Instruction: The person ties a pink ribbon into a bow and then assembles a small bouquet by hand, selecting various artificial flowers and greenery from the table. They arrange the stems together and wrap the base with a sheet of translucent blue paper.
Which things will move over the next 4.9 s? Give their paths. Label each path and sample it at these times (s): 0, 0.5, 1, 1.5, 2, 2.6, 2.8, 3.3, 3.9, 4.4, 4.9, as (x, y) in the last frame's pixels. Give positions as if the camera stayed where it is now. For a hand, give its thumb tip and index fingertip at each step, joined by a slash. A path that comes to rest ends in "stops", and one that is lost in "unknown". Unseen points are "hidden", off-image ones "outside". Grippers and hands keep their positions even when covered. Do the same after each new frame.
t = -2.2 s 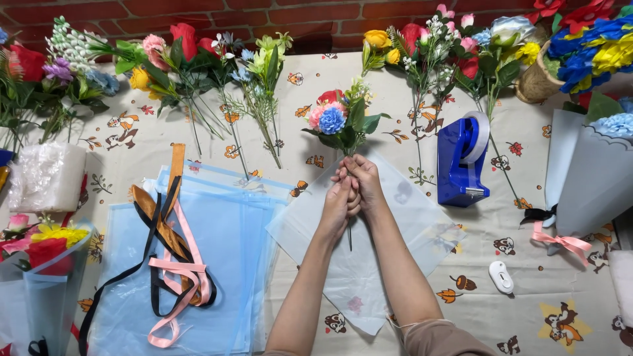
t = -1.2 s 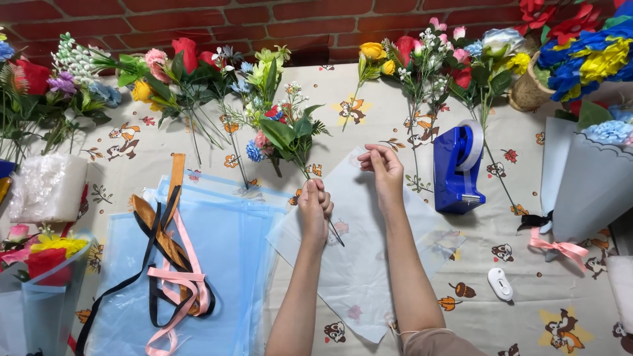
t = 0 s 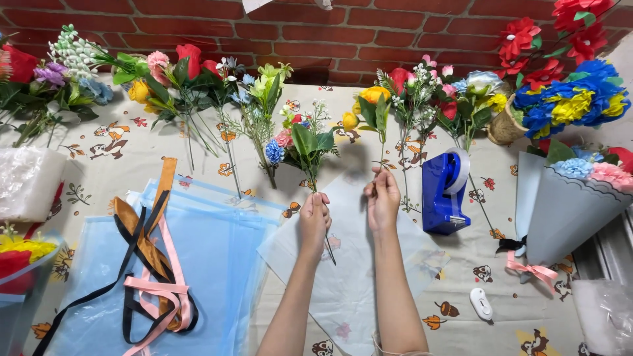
yellow rose sprig: (372, 109) (399, 136) (371, 146) (334, 128) (352, 119) (360, 109) (349, 112) (356, 101) stops
white baby's breath sprig: (419, 97) (419, 97) (419, 97) (419, 97) (419, 97) (419, 97) (419, 97) (419, 97) (420, 89) (405, 114) (407, 114)
right hand: (383, 172)/(376, 168) (349, 190)/(353, 186) (335, 199)/(341, 198) (331, 194)/(332, 193) (340, 187)/(341, 184) (362, 157)/(362, 153) (358, 156)/(359, 152) (403, 128)/(413, 117) (412, 115)/(415, 115) (401, 155)/(412, 148) (396, 187)/(411, 157)

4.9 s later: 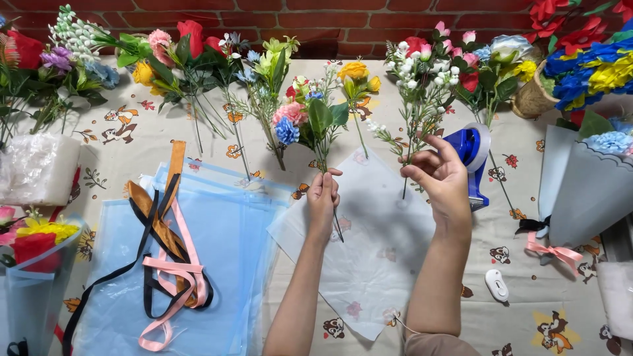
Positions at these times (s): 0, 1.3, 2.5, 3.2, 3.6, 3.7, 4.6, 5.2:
small mixed flower bouquet: (315, 125) (332, 125) (336, 129) (350, 131) (352, 127) (351, 127) (352, 130) (354, 132)
white baby's breath sprig: (419, 89) (297, 158) (361, 108) (362, 107) (367, 104) (367, 104) (363, 112) (371, 112)
left hand: (327, 172)/(339, 174) (343, 182)/(338, 171) (346, 181)/(356, 195) (350, 186)/(355, 201) (351, 186)/(356, 195) stops
right hand: (407, 169)/(424, 136) (332, 205)/(340, 189) (346, 171)/(363, 163) (341, 177)/(339, 185) (344, 171)/(342, 183) (344, 171)/(342, 183) (483, 161)/(478, 157) (473, 179)/(472, 185)

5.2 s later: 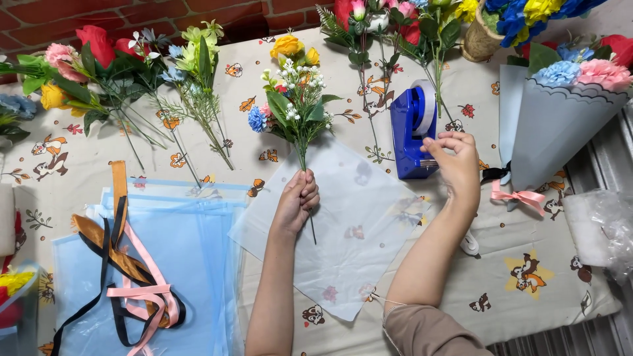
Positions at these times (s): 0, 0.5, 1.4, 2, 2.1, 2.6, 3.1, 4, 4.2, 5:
small mixed flower bouquet: (295, 114) (294, 113) (294, 114) (300, 111) (297, 111) (289, 113) (290, 111) (269, 115) (273, 113) (288, 111)
white baby's breath sprig: (297, 92) (296, 91) (298, 92) (309, 87) (301, 85) (297, 87) (296, 84) (263, 91) (270, 89) (293, 87)
left hand: (304, 171)/(309, 180) (303, 170)/(308, 179) (305, 170)/(308, 181) (308, 170)/(314, 184) (308, 172)/(313, 183) (304, 170)/(312, 179) (306, 171)/(315, 180) (289, 166)/(299, 179) (291, 166)/(302, 178) (305, 167)/(312, 180)
right hand: (425, 139)/(426, 146) (428, 169)/(433, 179) (435, 175)/(438, 183) (461, 135)/(473, 111) (405, 146)/(445, 100) (297, 163)/(325, 125) (298, 155)/(322, 123) (303, 158)/(314, 129) (333, 168)/(333, 166) (304, 171)/(292, 130)

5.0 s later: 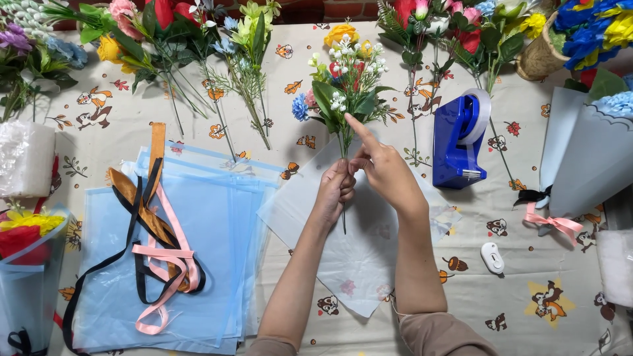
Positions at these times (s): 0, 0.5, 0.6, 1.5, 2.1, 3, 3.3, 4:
left hand: (345, 158)/(350, 172) (347, 159)/(353, 173) (347, 159)/(354, 172) (345, 159)/(354, 175) (339, 159)/(348, 174) (348, 166)/(353, 185) (350, 167)/(354, 184) (349, 169)/(349, 189)
right hand: (349, 161)/(347, 119) (344, 156)/(360, 126) (344, 155)/(361, 125) (344, 155)/(383, 122) (349, 157)/(352, 153) (351, 156)/(353, 151) (353, 157)/(355, 149) (350, 162)/(348, 148)

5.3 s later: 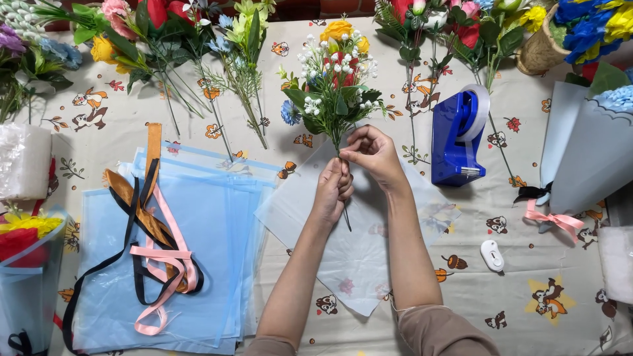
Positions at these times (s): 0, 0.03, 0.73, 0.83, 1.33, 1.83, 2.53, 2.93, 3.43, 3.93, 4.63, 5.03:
small mixed flower bouquet: (331, 99) (331, 99) (316, 99) (315, 98) (330, 98) (321, 100) (318, 98) (326, 105) (325, 106) (323, 115) (299, 119) (303, 117)
white baby's breath sprig: (334, 77) (334, 77) (313, 76) (312, 75) (331, 73) (318, 79) (315, 77) (326, 83) (325, 84) (323, 94) (292, 98) (298, 95)
left hand: (336, 157)/(344, 171) (336, 157)/(344, 171) (329, 155)/(335, 169) (329, 155)/(336, 169) (341, 157)/(347, 170) (333, 157)/(339, 173) (328, 156)/(335, 170) (333, 157)/(339, 170) (333, 157)/(340, 169) (330, 163)/(339, 176) (320, 164)/(334, 172) (321, 164)/(336, 172)
right hand: (340, 155)/(348, 139) (339, 155)/(347, 139) (344, 166)/(346, 152) (339, 160)/(348, 146) (334, 154)/(337, 153) (338, 142)/(321, 150) (329, 144)/(333, 151) (384, 137)/(370, 160) (363, 187)/(361, 173) (354, 204)/(358, 180) (355, 206)/(359, 181) (361, 163)/(361, 157)

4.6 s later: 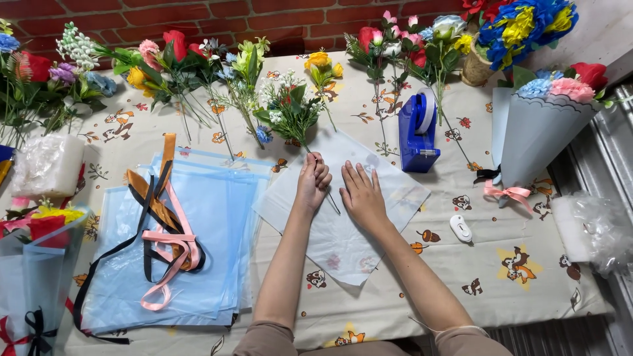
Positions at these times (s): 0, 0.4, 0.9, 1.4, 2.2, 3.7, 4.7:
small mixed flower bouquet: (290, 116) (293, 115) (299, 110) (301, 109) (322, 102) (346, 129) (336, 115)
yellow rose sprig: (320, 71) (320, 71) (322, 73) (347, 45) (335, 50) stops
white baby's breath sprig: (284, 99) (288, 97) (297, 93) (299, 93) (320, 78) (361, 106) (349, 95)
translucent white wrapping sheet: (343, 205) (343, 205) (343, 205) (343, 205) (343, 205) (343, 205) (337, 193)
left hand: (308, 153)/(320, 159) (309, 153)/(321, 159) (312, 152)/(323, 158) (312, 151)/(323, 159) (332, 154)/(341, 166) (355, 187)/(360, 194) (312, 169)/(318, 166)
right hand: (340, 189)/(342, 168) (344, 156)/(344, 152) (337, 119)/(335, 116) (363, 103)/(360, 99) (368, 142)/(363, 140) (347, 178)/(350, 175) (344, 158)/(342, 154)

